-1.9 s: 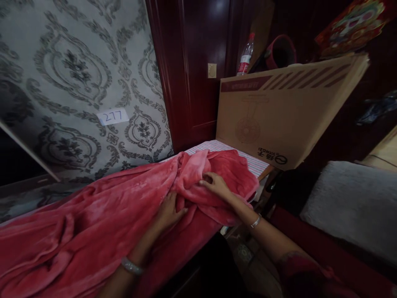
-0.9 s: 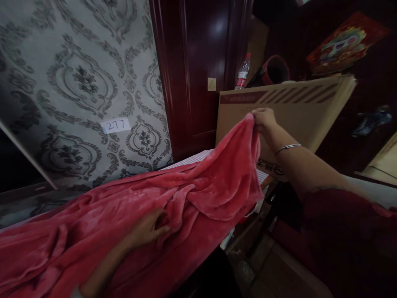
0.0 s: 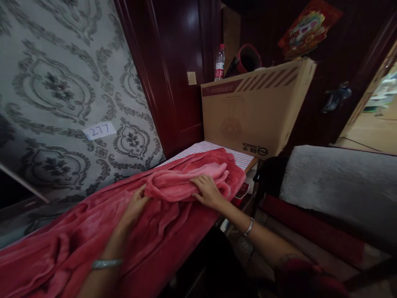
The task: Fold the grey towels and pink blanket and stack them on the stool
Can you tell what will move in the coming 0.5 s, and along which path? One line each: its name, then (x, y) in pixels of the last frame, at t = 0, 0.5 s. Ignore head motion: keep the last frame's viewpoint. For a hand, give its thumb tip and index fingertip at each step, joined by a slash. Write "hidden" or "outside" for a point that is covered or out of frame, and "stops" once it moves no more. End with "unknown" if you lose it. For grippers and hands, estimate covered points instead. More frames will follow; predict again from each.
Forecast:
left hand: (157, 191)/(156, 188) (154, 206)/(156, 195)
right hand: (192, 196)/(188, 183) (221, 186)/(218, 180)

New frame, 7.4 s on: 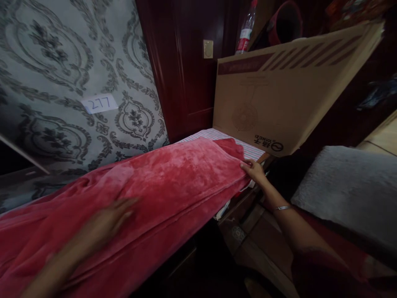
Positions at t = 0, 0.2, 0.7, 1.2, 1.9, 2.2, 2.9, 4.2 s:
pink fleece blanket: (146, 203) (149, 197) (155, 191) (169, 186) (192, 176) (192, 176) (166, 182) (156, 192)

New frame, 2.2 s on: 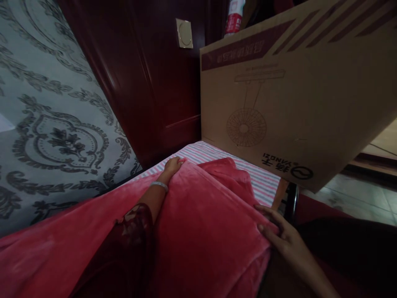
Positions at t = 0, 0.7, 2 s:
pink fleece blanket: (171, 240) outside outside
left hand: (182, 163)/(182, 164) outside outside
right hand: (257, 223)/(253, 208) (260, 224)/(256, 207) (256, 207)/(256, 210)

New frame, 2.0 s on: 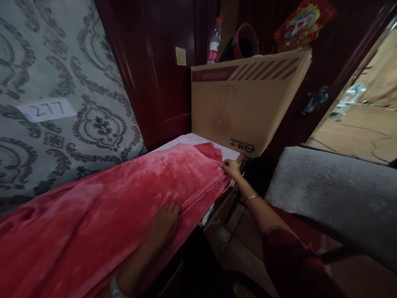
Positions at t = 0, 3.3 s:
pink fleece blanket: (130, 211) (111, 234)
left hand: (172, 213)/(180, 211) (96, 266)/(107, 243)
right hand: (221, 163)/(221, 165) (223, 159)/(229, 162)

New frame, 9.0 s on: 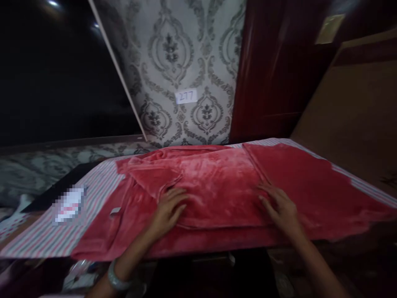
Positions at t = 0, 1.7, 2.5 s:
pink fleece blanket: (214, 195) (191, 190) (173, 187)
left hand: (185, 206)/(188, 198) (100, 226)/(108, 218) (94, 226)/(98, 224)
right hand: (264, 195)/(260, 187) (123, 193)/(115, 189) (132, 155)/(135, 156)

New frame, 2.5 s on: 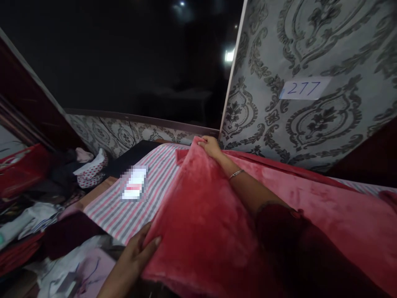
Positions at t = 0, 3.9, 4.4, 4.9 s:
pink fleece blanket: (261, 219) (342, 252) (329, 250) (332, 266)
right hand: (197, 146)/(200, 149) outside outside outside

